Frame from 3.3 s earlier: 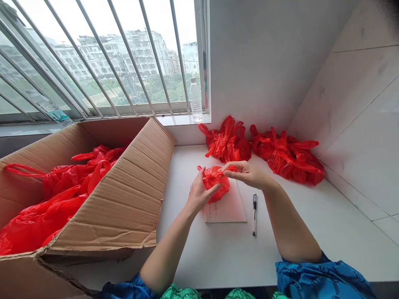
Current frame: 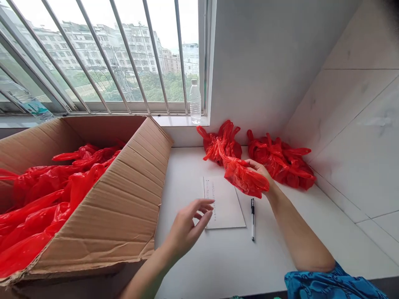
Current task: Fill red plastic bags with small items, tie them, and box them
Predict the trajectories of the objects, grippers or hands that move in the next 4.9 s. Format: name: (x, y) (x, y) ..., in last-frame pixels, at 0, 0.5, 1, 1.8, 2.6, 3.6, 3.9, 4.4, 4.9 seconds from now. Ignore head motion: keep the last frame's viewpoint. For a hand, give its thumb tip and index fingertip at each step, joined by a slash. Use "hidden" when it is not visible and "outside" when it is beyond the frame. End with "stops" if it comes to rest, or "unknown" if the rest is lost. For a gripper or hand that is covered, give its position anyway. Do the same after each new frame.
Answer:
filled red plastic bag: (246, 178) (219, 210) (216, 201) (224, 206) (218, 195) (230, 191) (230, 207) (226, 213) (225, 207)
left hand: (210, 213)/(213, 204) (211, 196)/(216, 193) (203, 192)/(206, 182) (199, 193)/(202, 190) (187, 180)/(186, 172) (216, 189)/(208, 208) (225, 214)/(220, 226) (219, 220)/(213, 211) (220, 207)/(220, 197)
right hand: (243, 167)/(240, 167) (228, 194)/(223, 190) (235, 196)/(235, 196) (245, 185)/(245, 186) (248, 177)/(249, 171) (271, 175)/(270, 163) (238, 205)/(233, 202) (230, 209)/(225, 206) (236, 203)/(237, 193)

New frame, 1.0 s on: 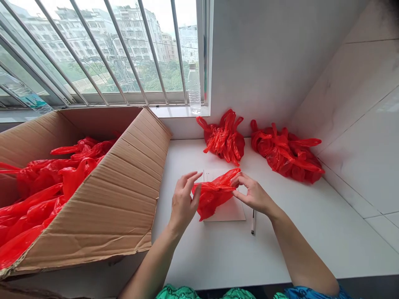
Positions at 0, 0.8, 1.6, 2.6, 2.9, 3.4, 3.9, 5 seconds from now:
filled red plastic bag: (213, 195) (221, 200) (214, 190) (227, 185) (228, 202) (224, 206) (223, 200) (222, 201)
left hand: (201, 186)/(204, 176) (196, 187)/(199, 184) (182, 175)/(180, 166) (214, 183)/(206, 201) (223, 208)/(218, 219) (217, 213)/(212, 204) (219, 200)/(219, 191) (216, 209)/(215, 185)
right hand: (233, 190)/(234, 190) (245, 179)/(245, 180) (247, 171)/(249, 164) (272, 169)/(273, 155) (235, 201)/(230, 197) (228, 202)/(223, 200) (236, 196)/(237, 186) (236, 201)/(232, 188)

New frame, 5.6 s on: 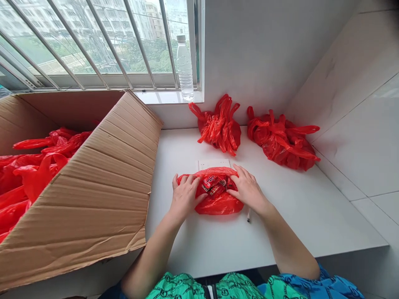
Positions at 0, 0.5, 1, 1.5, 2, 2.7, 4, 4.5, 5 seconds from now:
filled red plastic bag: (216, 192) (213, 194) (212, 192) (218, 191) (224, 190) (229, 191) (231, 181) (217, 180) (216, 181)
left hand: (204, 193)/(203, 180) (202, 193)/(201, 186) (198, 183)/(201, 178) (206, 191)/(210, 188) (199, 199)/(201, 186) (192, 191)/(187, 172) (205, 171)/(198, 149) (211, 150)/(210, 158) (212, 157)/(209, 154)
right hand: (229, 188)/(229, 182) (221, 191)/(216, 185) (223, 193)/(220, 182) (234, 186)/(229, 177) (258, 169)/(248, 170) (269, 173)/(270, 172) (282, 168)/(286, 166) (216, 156)/(215, 140) (223, 151)/(215, 149)

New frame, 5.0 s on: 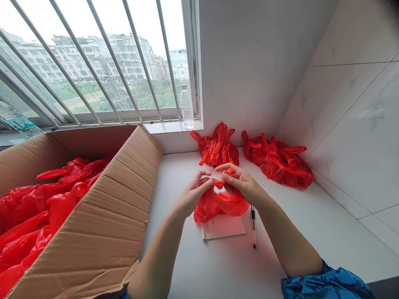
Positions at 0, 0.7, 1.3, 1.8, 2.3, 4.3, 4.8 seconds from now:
filled red plastic bag: (220, 202) (217, 206) (205, 186) (209, 196) (210, 199) outside (36, 237)
left hand: (214, 179)/(212, 176) (215, 178)/(217, 177) (189, 169)/(191, 167) (196, 179)/(186, 167) (207, 194)/(206, 183) outside unknown
right hand: (224, 174)/(217, 172) (223, 182)/(227, 180) (249, 188)/(260, 192) (218, 202)/(215, 172) (208, 204)/(207, 183) (229, 214)/(232, 215) (223, 205)/(222, 207)

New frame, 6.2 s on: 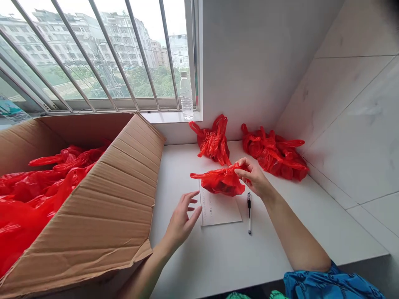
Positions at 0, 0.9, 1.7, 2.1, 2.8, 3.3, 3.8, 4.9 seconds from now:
filled red plastic bag: (223, 182) (218, 187) (219, 194) (217, 186) (210, 201) (217, 190) (209, 195) (208, 192)
left hand: (200, 209)/(200, 195) (204, 191)/(202, 180) (198, 188)/(200, 195) (194, 186)/(190, 179) (189, 183)/(200, 178) (210, 195)/(201, 180) (196, 189)/(201, 187) (194, 187)/(197, 182)
right hand: (234, 172)/(239, 169) (226, 183)/(221, 182) (226, 182)/(220, 182) (226, 190)/(224, 184) (216, 196)/(213, 187) (224, 185)/(223, 180) (223, 187)/(219, 185) (225, 184)/(224, 176)

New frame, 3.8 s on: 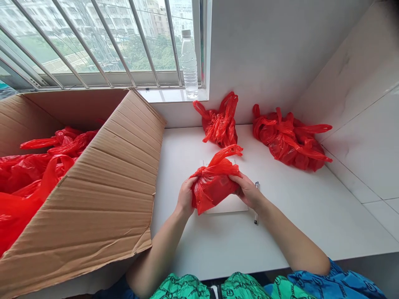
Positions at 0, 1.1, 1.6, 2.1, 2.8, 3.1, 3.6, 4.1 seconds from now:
left hand: (200, 176)/(204, 174) (198, 174)/(201, 169) (204, 179)/(211, 177) (201, 179)/(205, 172) (215, 186)/(218, 173) (217, 186)/(216, 171) (217, 186)/(216, 172) (209, 182)/(214, 174)
right hand: (228, 174)/(224, 172) (231, 172)/(230, 163) (231, 178)/(225, 172) (230, 188)/(222, 176) (223, 193)/(217, 171) (223, 191)/(215, 172) (222, 191)/(215, 172) (227, 190)/(223, 175)

